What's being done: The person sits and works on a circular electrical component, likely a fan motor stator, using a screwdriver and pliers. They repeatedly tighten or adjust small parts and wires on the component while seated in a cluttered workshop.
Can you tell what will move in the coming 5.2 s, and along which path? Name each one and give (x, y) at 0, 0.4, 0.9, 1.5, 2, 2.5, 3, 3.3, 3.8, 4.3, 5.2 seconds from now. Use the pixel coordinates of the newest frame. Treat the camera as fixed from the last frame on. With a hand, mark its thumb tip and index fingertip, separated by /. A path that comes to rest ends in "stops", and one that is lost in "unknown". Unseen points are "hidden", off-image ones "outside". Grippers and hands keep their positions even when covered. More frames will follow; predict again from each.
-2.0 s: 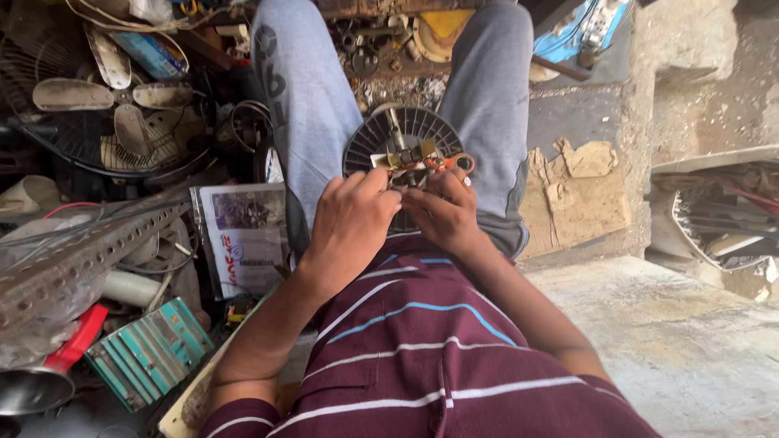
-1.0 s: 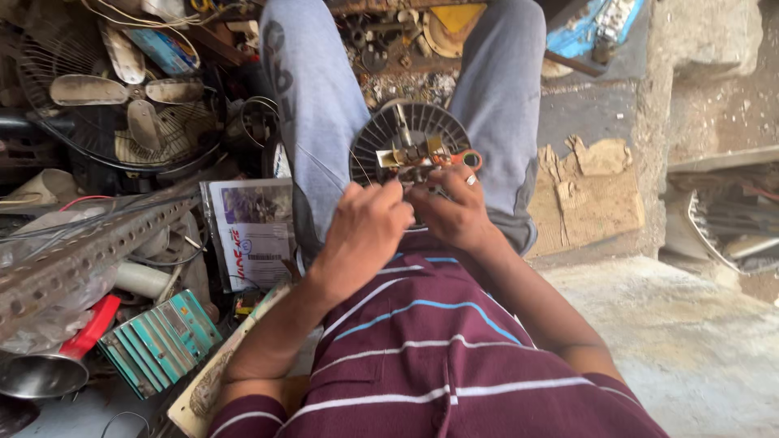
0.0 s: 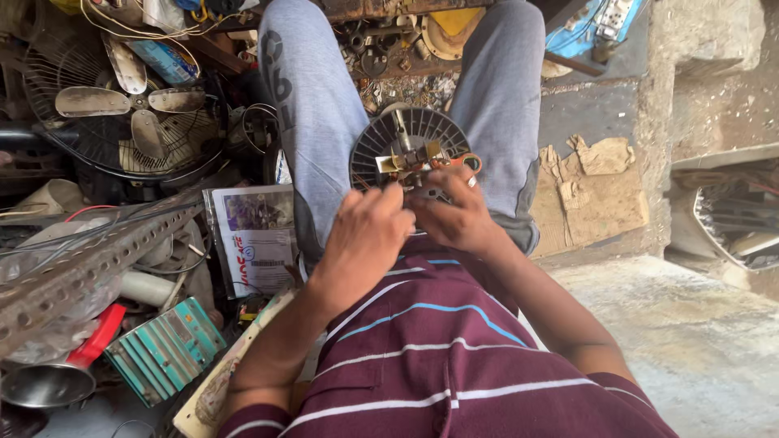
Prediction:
round black finned motor assembly with shaft and copper coils: (409, 163) (415, 156) (406, 170) (430, 164) (409, 171) stops
left hand: (411, 223)/(402, 227) (414, 197)/(404, 205) (360, 103)/(346, 113) (422, 171)/(413, 173) (376, 104)/(363, 102) (426, 242)/(418, 235) (431, 113)/(414, 116) (388, 103)/(371, 101) (413, 225)/(408, 219) (431, 105)/(419, 101) (380, 116)/(370, 118)
right hand: (417, 213)/(412, 200) (424, 196)/(424, 186) (434, 114)/(415, 140) (424, 190)/(429, 181) (460, 139)/(450, 148) (435, 152)/(429, 145) (425, 175)/(435, 177) (433, 113)/(421, 145) (419, 219)/(414, 200) (422, 172)/(431, 172) (461, 158)/(441, 141)

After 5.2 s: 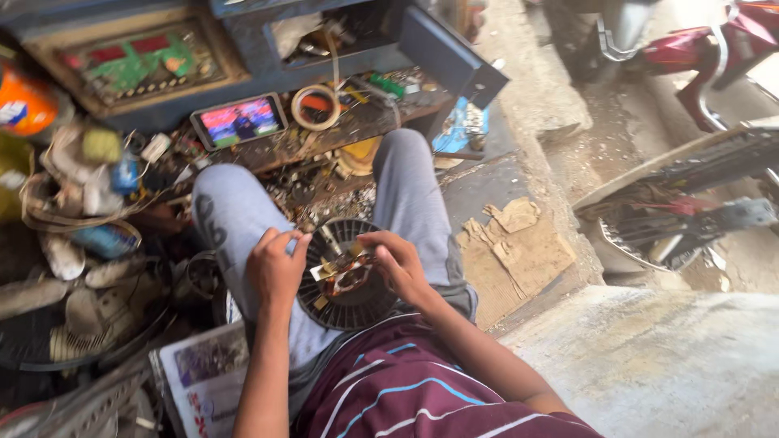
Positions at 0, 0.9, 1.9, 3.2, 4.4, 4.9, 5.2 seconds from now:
left hand: (308, 236)/(300, 240) (308, 239)/(299, 243) (305, 234)/(295, 237) (349, 228)/(339, 231) (320, 220)/(309, 221) (356, 327)/(351, 328) (347, 237)/(340, 242)
right hand: (381, 250)/(363, 242) (731, 48)/outside (394, 202)/(376, 191) (354, 277)/(360, 273) (363, 250)/(357, 240) (356, 293)/(352, 286) (357, 279)/(361, 275)

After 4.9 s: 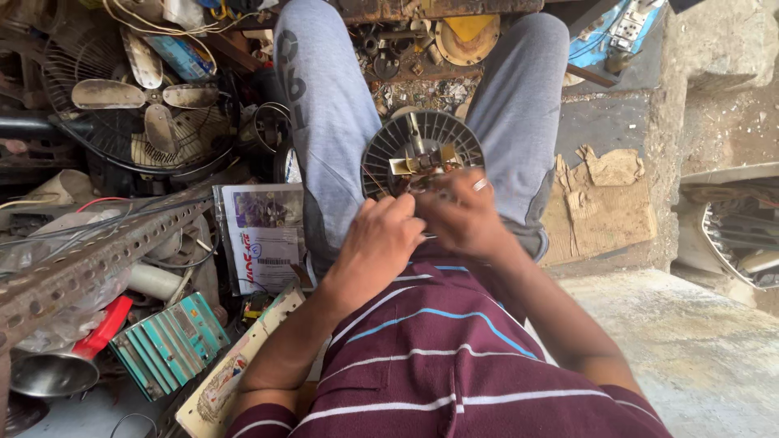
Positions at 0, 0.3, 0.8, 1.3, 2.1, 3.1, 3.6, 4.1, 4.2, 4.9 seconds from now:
left hand: (423, 232)/(417, 231) (447, 128)/(437, 131) (404, 184)/(392, 184) (443, 129)/(433, 132) (425, 223)/(422, 225) (388, 131)/(370, 138) (423, 195)/(418, 198) (384, 116)/(370, 122) (382, 157)/(369, 166) (442, 95)/(428, 93)
right hand: (433, 196)/(433, 187) (438, 180)/(443, 177) (448, 115)/(429, 137) (440, 180)/(446, 176) (433, 215)/(436, 201) (451, 110)/(428, 139) (425, 210)/(432, 199) (455, 115)/(428, 141) (449, 112)/(424, 143) (433, 177)/(442, 173)

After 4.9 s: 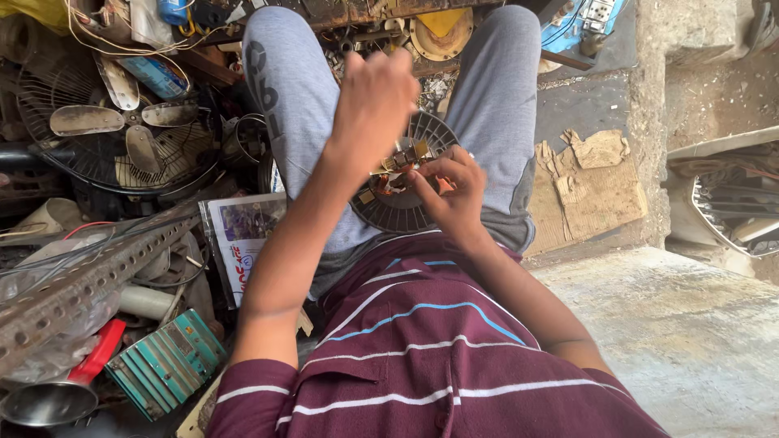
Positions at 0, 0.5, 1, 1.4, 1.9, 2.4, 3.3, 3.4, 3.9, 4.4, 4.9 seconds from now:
round black finned motor assembly with shaft and copper coils: (404, 170) (397, 165) (405, 172) (399, 169) (418, 161) (399, 168) (402, 168) (399, 169) (402, 164) (400, 170) (405, 160)
left hand: (413, 96)/(400, 95) (406, 226)/(396, 221) (415, 85)/(399, 96) (362, 162)/(350, 164) (408, 179)/(404, 180) (352, 123)/(341, 132) (388, 95)/(374, 97) (364, 108)/(352, 117) (401, 213)/(397, 211) (372, 101)/(360, 106) (402, 214)/(400, 215)
right hand: (412, 177)/(420, 173) (428, 126)/(414, 128) (416, 178)/(424, 174) (424, 109)/(404, 141) (415, 190)/(425, 183) (415, 108)/(402, 139) (432, 135)/(416, 143) (420, 110)/(404, 141) (411, 213)/(411, 202) (418, 131)/(398, 151) (414, 207)/(411, 195)

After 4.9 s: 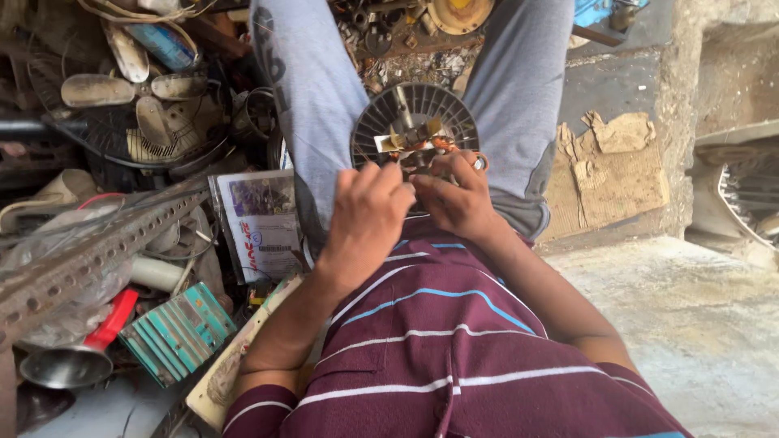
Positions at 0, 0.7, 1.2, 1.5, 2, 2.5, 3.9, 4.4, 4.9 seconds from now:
round black finned motor assembly with shaft and copper coils: (414, 144) (413, 155) (424, 142) (426, 153) (410, 151) (418, 139) (411, 152) stops
left hand: (409, 199)/(408, 200) (405, 177)/(394, 177) (426, 182)/(421, 188) (429, 101)/(419, 112) (387, 166)/(378, 172) (418, 191)/(414, 194) (413, 237)/(407, 232) (411, 101)/(396, 93) (414, 219)/(411, 220)
right hand: (423, 192)/(420, 180) (436, 103)/(411, 132) (419, 191)/(423, 173) (426, 166)/(432, 160) (437, 98)/(410, 128) (423, 187)/(429, 171) (416, 205)/(413, 193) (451, 132)/(450, 135) (427, 165)/(419, 154)

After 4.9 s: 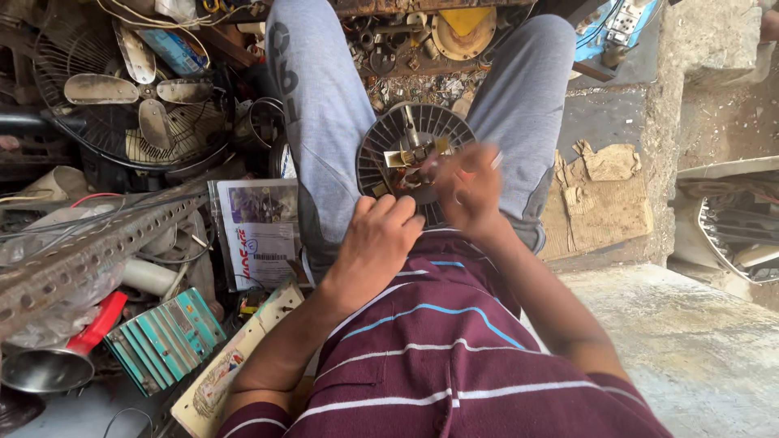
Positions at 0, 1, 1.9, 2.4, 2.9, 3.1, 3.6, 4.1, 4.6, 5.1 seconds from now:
round black finned motor assembly with shaft and copper coils: (414, 162) (415, 160) (415, 163) (414, 161) (420, 160) (450, 153) (412, 164) (418, 161) (441, 147) (415, 162)
thin copper wire: (386, 183) hidden hidden (374, 164) hidden hidden hidden hidden hidden hidden
left hand: (421, 228)/(417, 229) (415, 110)/(403, 104) (434, 105)/(420, 88) (418, 222)/(416, 207) (422, 209)/(417, 214) (436, 159)/(431, 163) (381, 111)/(366, 117) (416, 204)/(412, 209) (434, 174)/(431, 177) (400, 99)/(379, 91)
right hand: (435, 176)/(428, 165) (451, 151)/(447, 135) (434, 168)/(442, 164) (444, 146)/(436, 147) (425, 199)/(422, 184) (429, 188)/(434, 178) (449, 110)/(421, 132) (425, 203)/(426, 190) (434, 187)/(438, 178) (457, 132)/(434, 133)

